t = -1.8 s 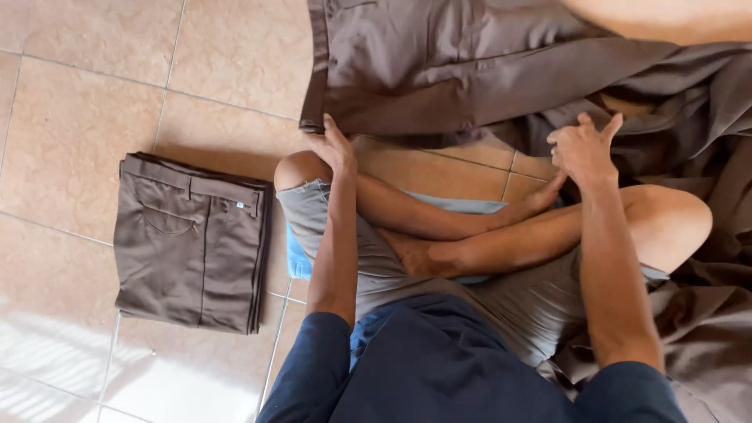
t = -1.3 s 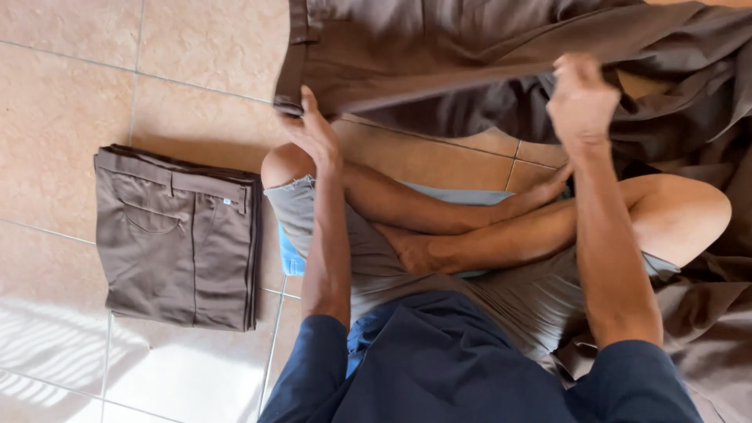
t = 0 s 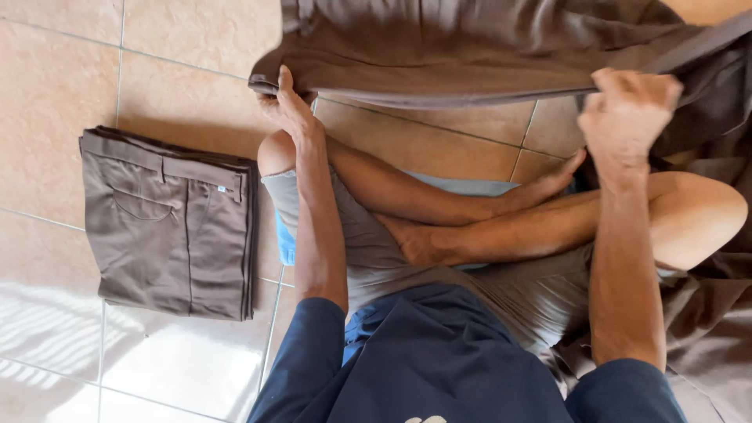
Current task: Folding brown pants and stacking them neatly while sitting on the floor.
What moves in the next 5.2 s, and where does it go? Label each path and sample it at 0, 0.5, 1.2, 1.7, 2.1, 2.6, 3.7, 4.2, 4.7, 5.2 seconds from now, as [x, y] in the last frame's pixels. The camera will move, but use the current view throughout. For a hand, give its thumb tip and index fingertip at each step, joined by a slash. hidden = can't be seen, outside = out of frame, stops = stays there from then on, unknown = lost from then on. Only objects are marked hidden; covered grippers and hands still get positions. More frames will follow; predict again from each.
brown pants: [482, 49] [460, 71] [422, 97] [403, 91] [417, 77] [427, 80] [457, 43] [445, 46] [429, 53] [409, 66]
left hand: [281, 69]/[275, 66] [242, 56]/[211, 57] [358, 93]/[367, 86] [260, 51]/[261, 27] [267, 66]/[266, 50] [266, 68]/[267, 50] [295, 15]/outside outside [272, 113]/[280, 90] [368, 114]/[354, 85]
right hand: [602, 98]/[599, 93] [528, 134]/[535, 140] [499, 133]/[522, 117] [557, 78]/[557, 67] [484, 155]/[492, 138] [615, 66]/[610, 53] outside/[742, 23] [717, 48]/[730, 49] [643, 146]/[626, 129] [561, 117]/[576, 114]

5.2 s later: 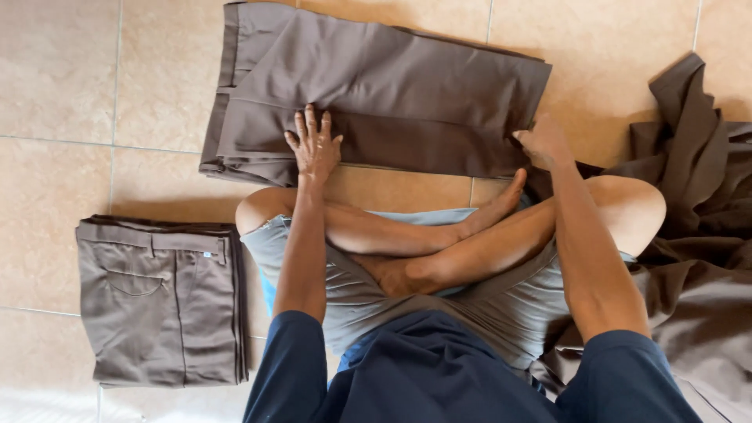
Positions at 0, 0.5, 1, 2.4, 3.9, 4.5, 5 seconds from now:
brown pants: [376, 96] [370, 97] [390, 88] [404, 90] [374, 85] [406, 93] [370, 96]
left hand: [340, 139]/[326, 114] [336, 123]/[312, 103] [373, 97]/[336, 73] [375, 114]/[342, 84] [434, 167]/[434, 144] [441, 170]/[436, 148] [379, 125]/[380, 118]
right hand: [518, 139]/[531, 136] [521, 107]/[532, 97] [550, 125]/[562, 142] [471, 125]/[472, 95] [516, 109]/[527, 113] [506, 115]/[525, 100] [475, 104]/[467, 89]

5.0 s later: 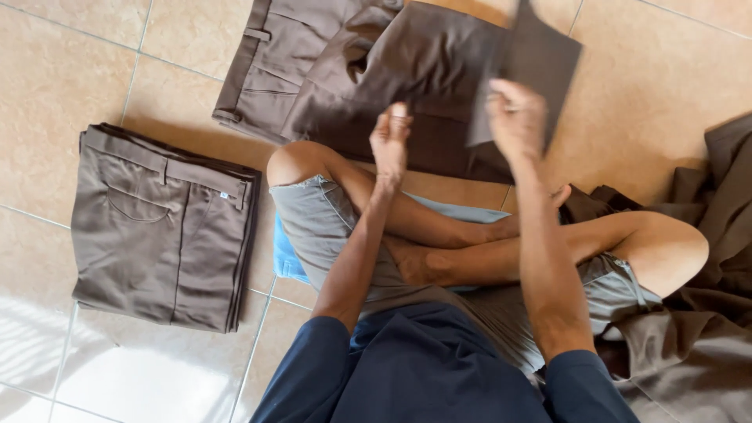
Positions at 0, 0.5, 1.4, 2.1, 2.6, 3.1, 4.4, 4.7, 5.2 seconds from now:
brown pants: [394, 85] [375, 91] [421, 100] [434, 91] [426, 90] [431, 89] [365, 60] [386, 59] [443, 79]
left hand: [400, 116]/[401, 108] [373, 127]/[367, 132] [469, 130]/[446, 120] [426, 105]/[416, 78] [426, 101]/[417, 96] [426, 113]/[413, 92] [438, 146]/[450, 134] [442, 149]/[451, 144] [434, 158]/[434, 157]
right hand: [500, 103]/[493, 87] [495, 125]/[508, 123] [549, 130]/[579, 110] [581, 134]/[609, 137] [579, 123]/[599, 132] [587, 123]/[597, 131] [360, 31]/[359, 25] [456, 106]/[474, 119] [502, 125]/[529, 127]

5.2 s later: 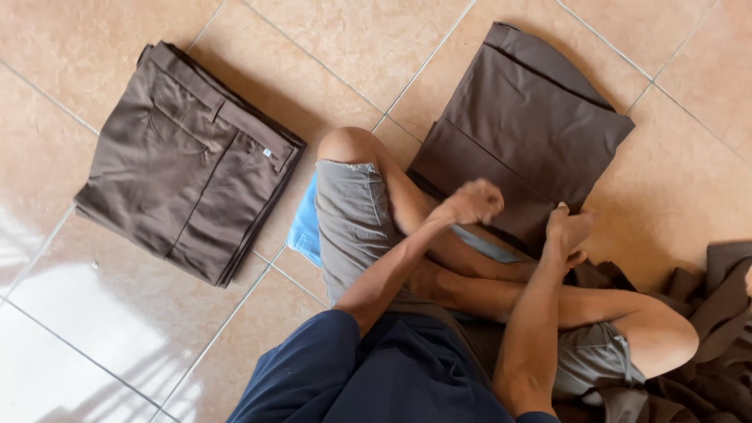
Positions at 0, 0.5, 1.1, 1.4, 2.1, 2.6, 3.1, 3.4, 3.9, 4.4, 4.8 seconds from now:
brown pants: [523, 135] [540, 149] [557, 145] [537, 94] [541, 132] [557, 140] [560, 141] [554, 141] [528, 138] [551, 134] [555, 139]
left hand: [496, 206]/[496, 204] [465, 136]/[433, 118] [528, 96]/[535, 78] [670, 76]/[673, 73] [454, 142]/[436, 135] [470, 128]/[466, 138] [471, 137]/[461, 136] [474, 152]/[462, 151] [427, 91]/[409, 79] [463, 171]/[453, 153] [510, 86]/[518, 64]
right hand: [565, 198]/[587, 208] [545, 190]/[578, 182] [553, 190]/[578, 188] [592, 208]/[591, 205] [538, 180]/[527, 193] [558, 169]/[533, 185] [549, 175]/[543, 189] [538, 184]/[540, 196] [518, 201]/[526, 218] [562, 195]/[598, 179] [547, 203]/[580, 195]

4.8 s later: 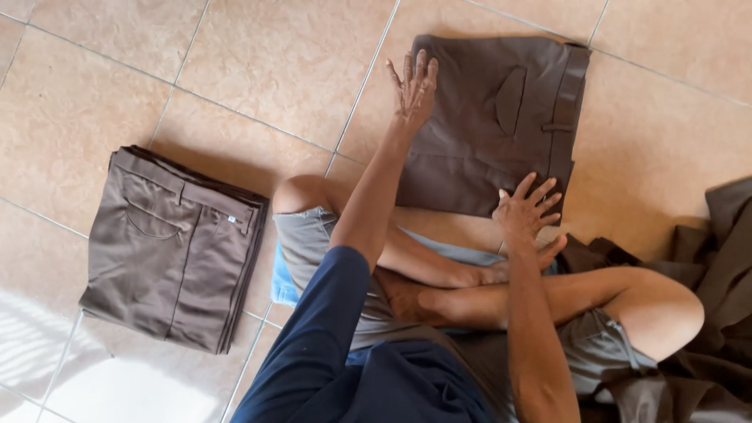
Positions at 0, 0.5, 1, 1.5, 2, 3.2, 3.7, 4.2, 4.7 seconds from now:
brown pants: [491, 123] [480, 123] [460, 154] [466, 166] [463, 172] [473, 170] [514, 156] [532, 148] [524, 145]
left hand: [431, 82]/[429, 58] [421, 88]/[409, 52] [407, 217]/[377, 190] [413, 231]/[404, 204] [415, 236]/[402, 210] [414, 239]/[405, 209] [442, 182]/[433, 168] [458, 169]/[457, 140] [452, 177]/[449, 147]
right hand: [503, 192]/[535, 174] [495, 189]/[528, 168] [506, 200]/[525, 187] [527, 211]/[542, 205] [528, 212]/[543, 207] [546, 213]/[557, 212] [585, 194]/[584, 201] [587, 189]/[593, 191] [581, 185]/[592, 184]

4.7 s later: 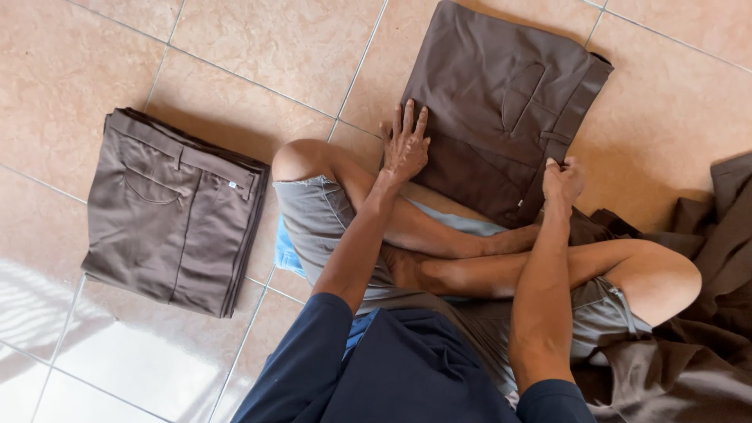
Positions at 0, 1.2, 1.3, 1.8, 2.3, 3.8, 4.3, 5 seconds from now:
brown pants: [499, 114] [483, 113] [480, 115] [463, 125] [485, 135] [506, 106] [501, 96] [508, 108]
left hand: [427, 139]/[425, 109] [442, 80]/[429, 42] [440, 81]/[426, 43] [416, 148]/[398, 119] [406, 133]/[391, 127] [447, 105]/[426, 78] [443, 97]/[423, 68] [426, 106]/[408, 83]
right hand: [554, 159]/[565, 160] [528, 164]/[554, 130] [525, 164]/[552, 130] [520, 164]/[539, 137] [541, 169]/[558, 168] [533, 144]/[565, 120] [529, 132]/[558, 108] [565, 146]/[583, 141]

